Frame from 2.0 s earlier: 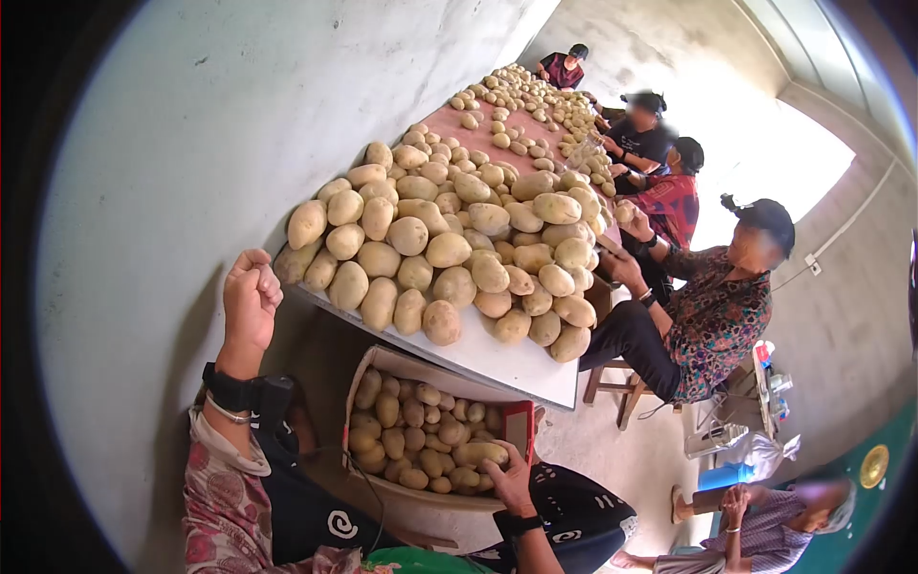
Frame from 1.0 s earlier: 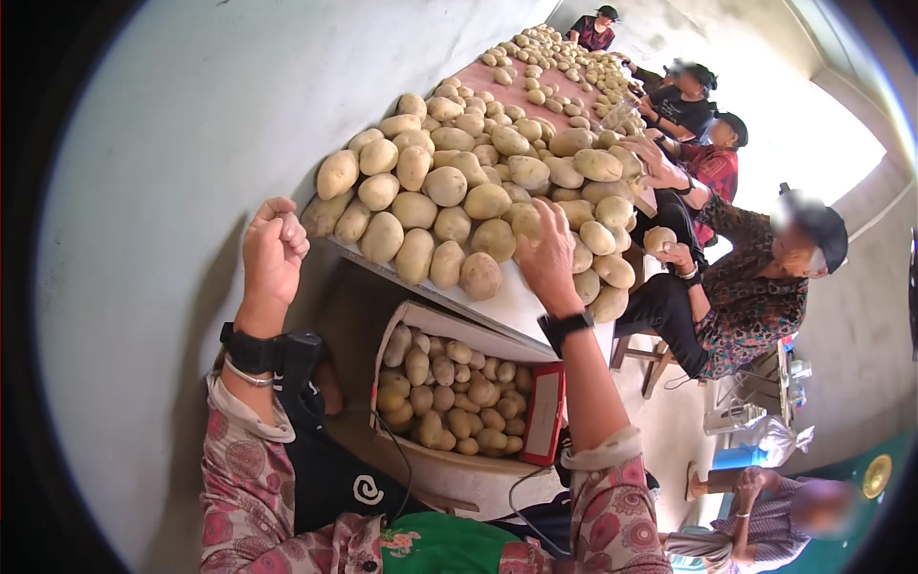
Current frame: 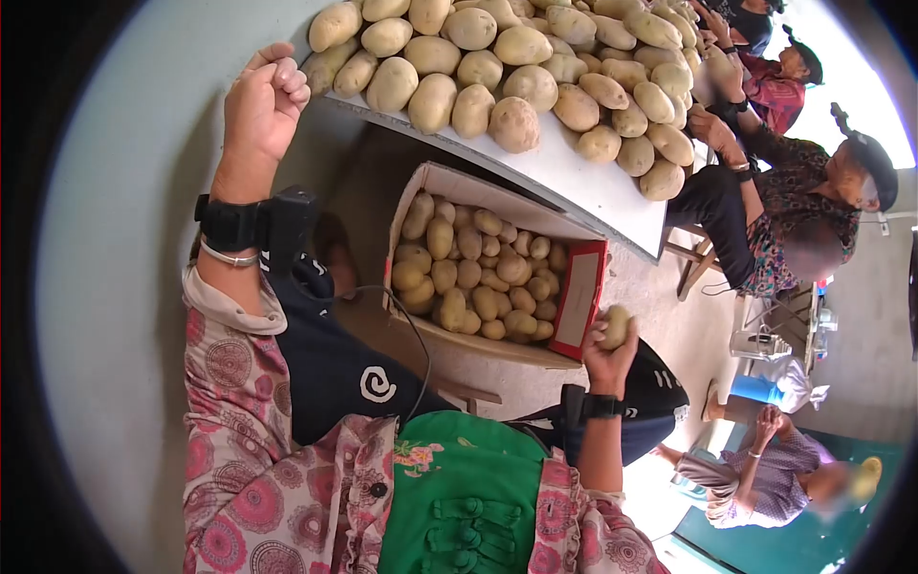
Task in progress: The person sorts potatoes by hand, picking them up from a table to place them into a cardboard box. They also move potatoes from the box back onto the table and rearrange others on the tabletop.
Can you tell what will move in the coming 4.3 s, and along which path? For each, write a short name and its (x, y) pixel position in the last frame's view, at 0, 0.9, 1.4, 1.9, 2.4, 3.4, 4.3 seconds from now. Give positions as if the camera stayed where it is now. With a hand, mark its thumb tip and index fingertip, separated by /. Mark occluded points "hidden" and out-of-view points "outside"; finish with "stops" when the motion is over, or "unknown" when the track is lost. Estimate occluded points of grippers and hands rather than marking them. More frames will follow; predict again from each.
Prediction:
round pinkish potato: (514, 125) (514, 125) (514, 125) (534, 149) (539, 334) hidden hidden
left hand: (285, 66)/(291, 44) (280, 65)/(285, 45) (281, 68)/(288, 49) (267, 65)/(273, 46) (293, 63)/(302, 43) (283, 65)/(288, 46) (454, 125)/(470, 80)
right hand: (633, 317)/(614, 306) (478, 252)/(476, 236) (520, 188)/(540, 164) (511, 159)/(538, 123) (558, 318)/(537, 317) (594, 318)/(598, 302) (578, 325)/(585, 326)

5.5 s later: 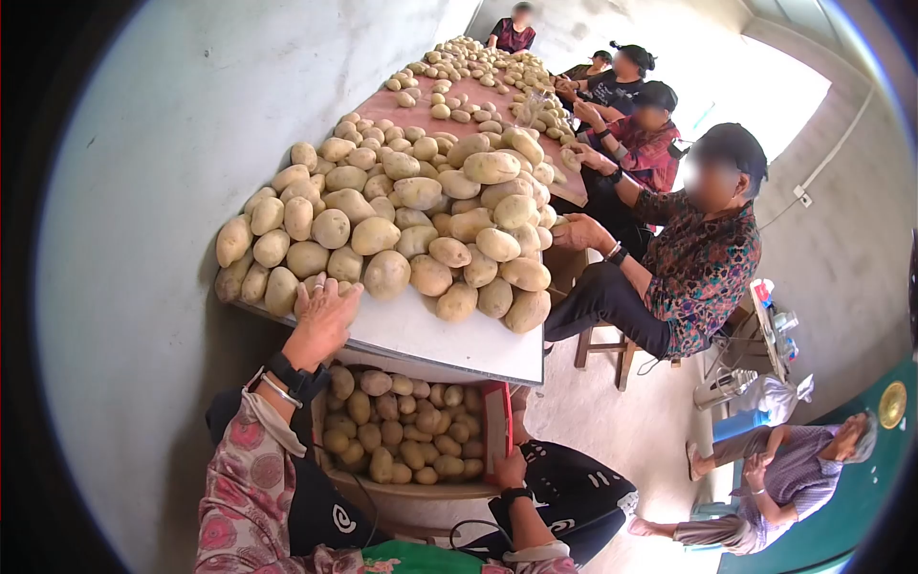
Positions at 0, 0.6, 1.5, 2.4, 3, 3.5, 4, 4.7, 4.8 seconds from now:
oval tan potato: (343, 293) (386, 391) hidden hidden hidden hidden hidden hidden hidden
long tan potato: (311, 290) (311, 290) (311, 290) (315, 295) (338, 310) (341, 324) (419, 399) (479, 452) (479, 452)
left hand: (342, 328)/(357, 287) (383, 416)/(408, 379) (340, 319)/(347, 276) (315, 325)/(333, 285) (342, 310)/(346, 294) (352, 313)/(356, 310) (451, 409)/(455, 395) (403, 375)/(409, 360) (362, 328)/(372, 303)
right hand: (496, 452)/(506, 451) (504, 455)/(508, 454) (498, 449)/(507, 452) (517, 435)/(509, 447) (514, 431)/(507, 443) (513, 431)/(506, 449) (515, 432)/(505, 446) (498, 438)/(504, 448) (501, 438)/(502, 449)

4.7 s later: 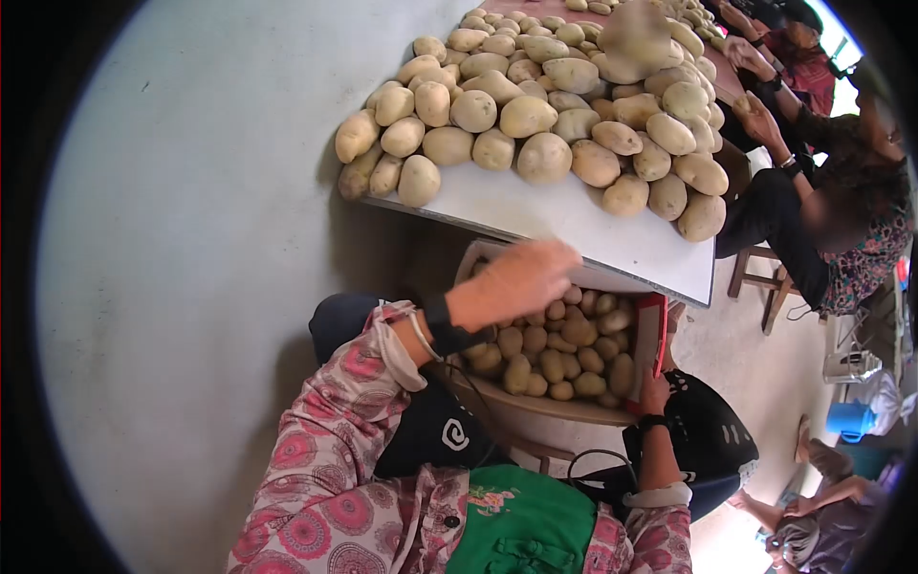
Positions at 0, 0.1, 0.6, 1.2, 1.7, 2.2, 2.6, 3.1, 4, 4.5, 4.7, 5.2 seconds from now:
plump pale potato: (419, 181) (419, 181) (420, 176) (453, 178) (486, 187) (479, 202) (498, 215) (603, 361) hidden hidden hidden hidden
left hand: (561, 280)/(569, 261) (515, 219)/(528, 190) (433, 192)/(422, 152) (461, 199)/(460, 157) (496, 213)/(503, 174) (499, 213)/(498, 167) (511, 235)/(508, 195) (594, 360)/(608, 330) (475, 153)/(470, 100) (538, 157)/(541, 112) (548, 146)/(550, 104) (539, 129)/(530, 88)
right hand: (645, 362)/(647, 375) (648, 364)/(646, 375) (642, 364)/(643, 373) (649, 363)/(644, 377) (651, 362)/(646, 378) (654, 362)/(646, 380) (659, 362)/(647, 377) stops

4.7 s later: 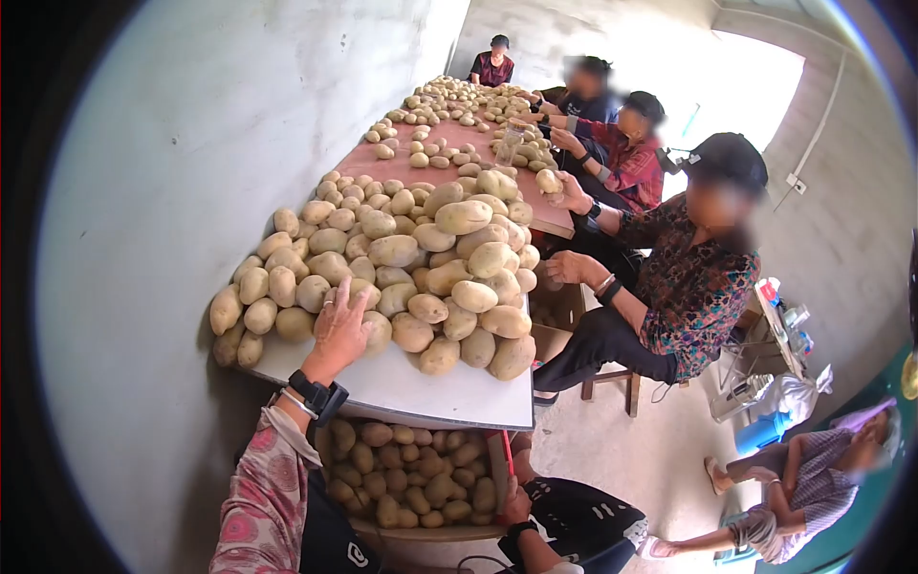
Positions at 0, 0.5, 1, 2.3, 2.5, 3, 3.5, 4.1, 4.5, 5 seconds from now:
long golden potato: (225, 309) (225, 309) (225, 309) (218, 306) (221, 304) (226, 306) (213, 285) (305, 354) hidden hidden
left hand: (367, 325)/(367, 290) (362, 310)/(353, 274) (348, 304)/(354, 290) (243, 323)/(235, 295) (236, 325)/(228, 295) (226, 313)/(224, 289) (218, 301)/(197, 275) (292, 356)/(302, 348) (370, 500)/(384, 484) (345, 415)/(352, 397)

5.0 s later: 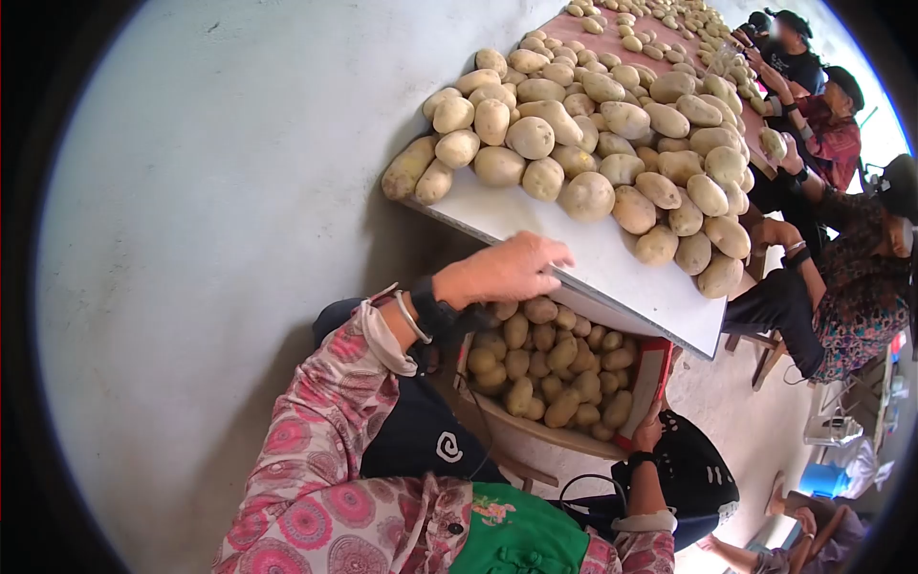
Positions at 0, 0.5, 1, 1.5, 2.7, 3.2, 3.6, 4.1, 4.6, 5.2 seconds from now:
round potato with dark spot: (531, 138) (531, 138) (531, 138) (531, 138) (531, 138) (531, 138) (537, 137) (531, 131) (490, 151) (554, 348)
left hand: (555, 280)/(568, 262) (485, 141)/(480, 97) (496, 134)/(510, 101) (509, 132)/(507, 99) (601, 336)/(617, 319) (604, 258)/(614, 241) (542, 160)/(546, 114) (555, 143)/(534, 106) (486, 128)/(518, 139) (576, 323)/(576, 342)

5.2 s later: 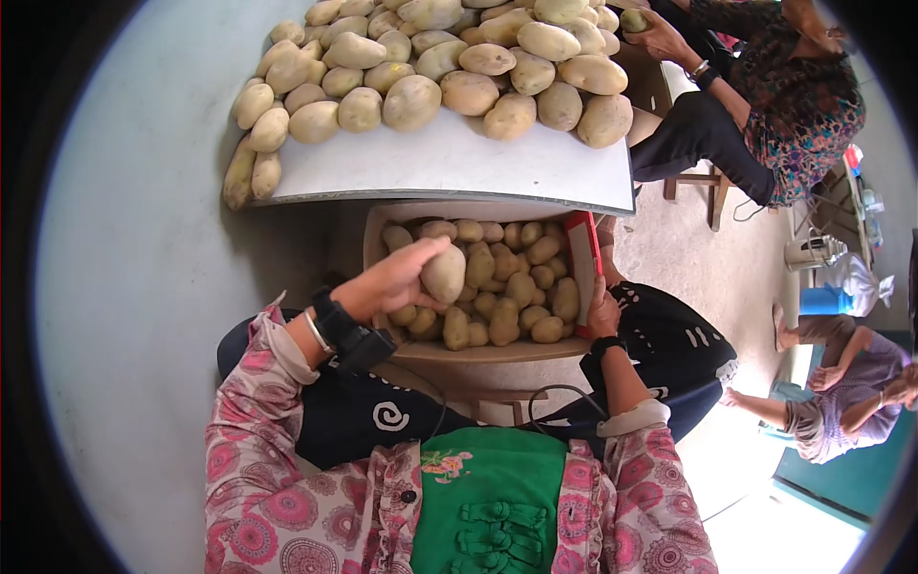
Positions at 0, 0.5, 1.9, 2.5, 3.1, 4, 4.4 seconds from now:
small yellowish potato: (360, 109) (360, 109) (356, 105) (362, 125) (356, 145) (446, 302) (500, 230)
left hand: (446, 238)/(461, 256) (506, 209)/(531, 204) (359, 133)/(368, 88) (355, 139)/(354, 101) (361, 167)/(353, 122) (431, 319)/(459, 285) (485, 230)/(500, 211)

